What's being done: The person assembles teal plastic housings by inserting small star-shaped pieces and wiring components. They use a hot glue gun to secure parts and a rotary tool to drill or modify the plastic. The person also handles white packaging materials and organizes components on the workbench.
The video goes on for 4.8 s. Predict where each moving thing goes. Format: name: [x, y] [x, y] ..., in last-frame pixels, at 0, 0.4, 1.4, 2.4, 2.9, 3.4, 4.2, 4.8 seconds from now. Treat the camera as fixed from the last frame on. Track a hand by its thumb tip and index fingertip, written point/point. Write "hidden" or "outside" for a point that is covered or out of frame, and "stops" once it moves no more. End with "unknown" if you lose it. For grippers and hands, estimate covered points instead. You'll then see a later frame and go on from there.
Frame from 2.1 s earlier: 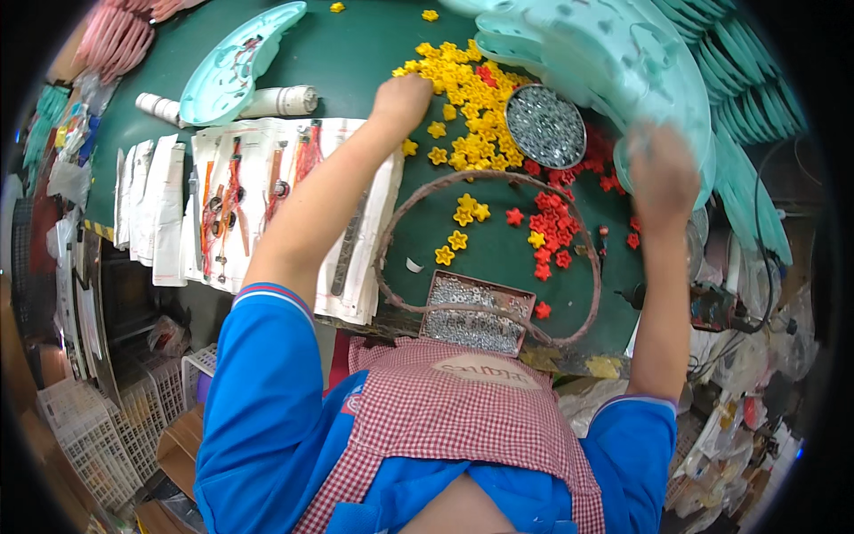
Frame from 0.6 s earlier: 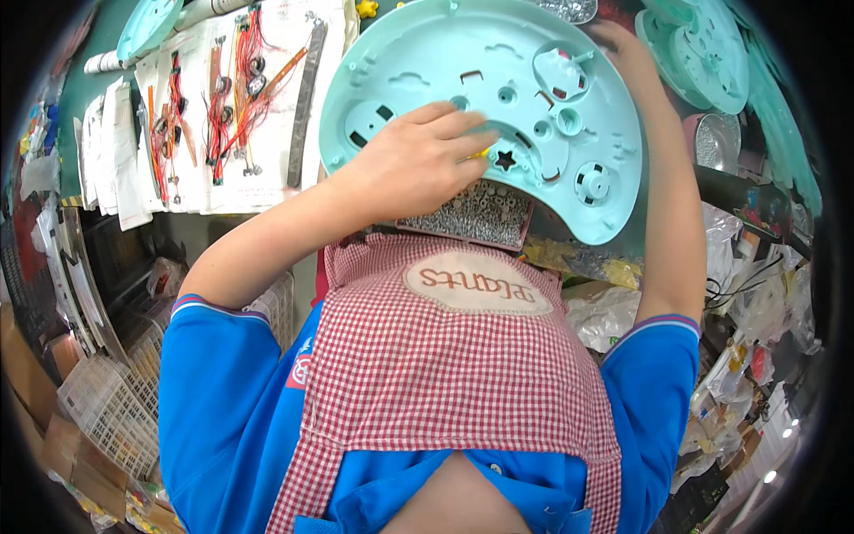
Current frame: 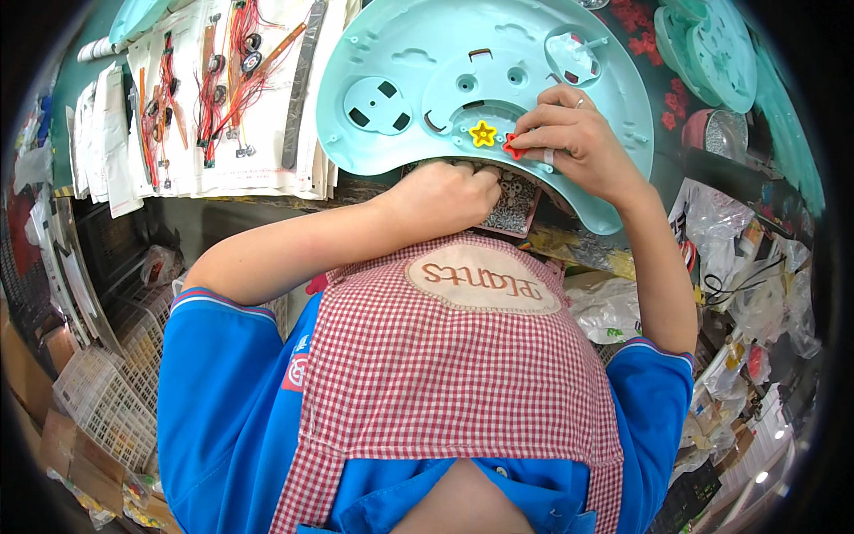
black electric screwdriver: [747, 194] [747, 194] [747, 194] [747, 194] [736, 204] [696, 252] [678, 251] [685, 255]
wire harness with orange circuit strips and speaker: [260, 69] [260, 69] [260, 69] [260, 69] [243, 74] [291, 71] [386, 77] [390, 80]
left hand: [470, 198]/[468, 196] [463, 208]/[474, 207] [484, 125]/[477, 120] [454, 91]/[456, 79] [207, 43]/[207, 41] unknown
right hand: [537, 149]/[520, 139] [508, 214]/[499, 201] [535, 157]/[523, 141] [595, 151]/[604, 137] [736, 211]/[739, 179] [677, 291]/[681, 150] [687, 325]/[701, 144] [694, 343]/[718, 153]

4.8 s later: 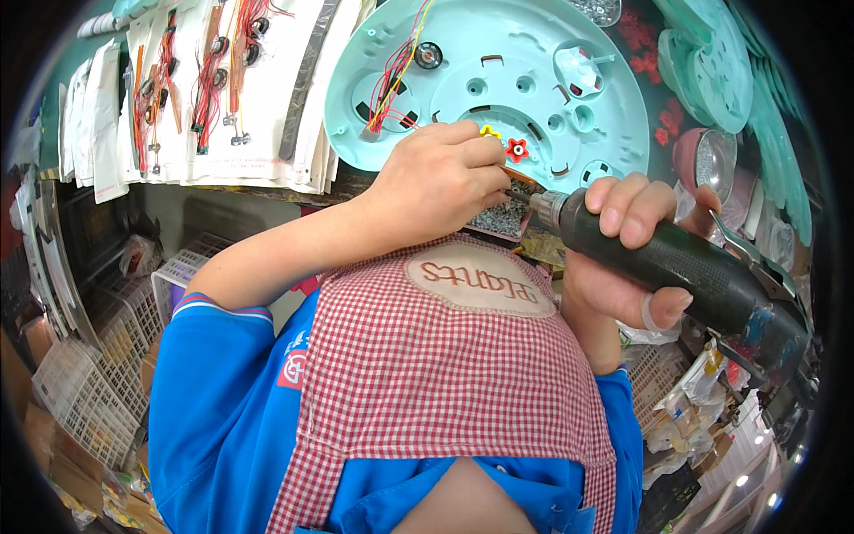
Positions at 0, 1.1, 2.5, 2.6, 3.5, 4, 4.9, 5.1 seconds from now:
black electric screwdriver: [681, 267] [675, 195] [672, 188] [670, 185] [678, 198] [691, 186] [615, 148] [590, 151]
wire harness with orange circuit strips and speaker: [398, 77] [428, 39] [458, 22] [456, 22] [422, 74] [423, 61] [414, 56] [413, 57]
left hand: [494, 197]/[495, 185] [504, 118]/[507, 109] [504, 131]/[505, 122] [504, 130]/[506, 120] [481, 137]/[480, 136] [490, 153]/[502, 143] [457, 161]/[466, 131] [457, 160]/[469, 131]
right hand: [688, 347]/[717, 177] [599, 209]/[612, 141] [572, 194]/[588, 135] [572, 193]/[592, 141] [624, 192]/[650, 89] [696, 260]/[704, 90] [581, 205]/[598, 74] [548, 221]/[583, 78]

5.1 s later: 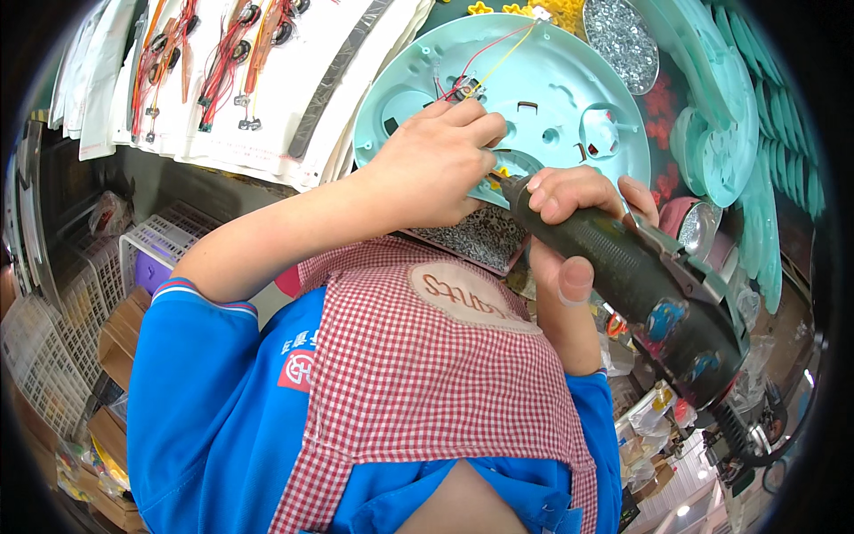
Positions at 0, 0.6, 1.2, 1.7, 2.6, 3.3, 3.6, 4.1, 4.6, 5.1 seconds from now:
black electric screwdriver: [630, 274] [644, 257] [623, 318] [658, 346] [668, 296] [662, 270] [668, 263] [664, 274] [692, 279] [743, 144]
wire harness with orange circuit strips and speaker: [459, 88] [459, 87] [455, 116] [455, 116] [448, 105] [453, 99] [452, 99] [447, 122] stops
left hand: [466, 192]/[484, 166] [467, 190]/[489, 164] [473, 222]/[489, 201] [474, 246]/[486, 236] [497, 208]/[507, 180] [483, 199]/[501, 175] [481, 185]/[498, 166] [443, 84]/[461, 76] [431, 84]/[454, 79] [417, 89]/[445, 71]
right hand: [562, 293]/[619, 164] [587, 264]/[627, 140] [584, 348]/[619, 228] [639, 404]/[694, 268] [644, 301]/[664, 208] [634, 280]/[652, 173] [655, 289]/[680, 171] [626, 285]/[646, 171] [687, 315]/[715, 198] [731, 113]/[743, 97]

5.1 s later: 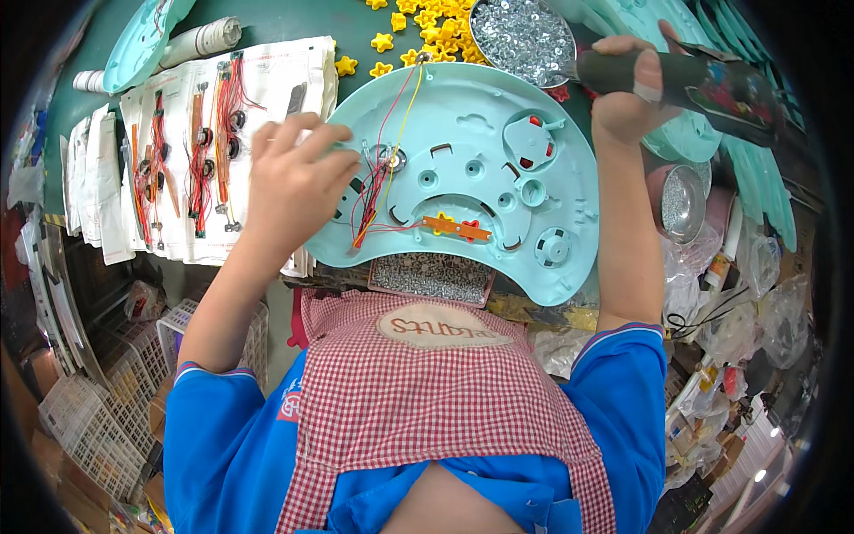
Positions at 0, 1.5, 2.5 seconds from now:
black electric screwdriver: [681, 83] [684, 292] [679, 290]
wire harness with orange circuit strips and speaker: [376, 184] [468, 190] [470, 187]
left hand: [344, 168]/[359, 145] [524, 192]/[530, 181] [529, 207]/[527, 194]
right hand: [648, 55]/[663, 29] [679, 294]/[705, 213] [673, 339]/[710, 219]

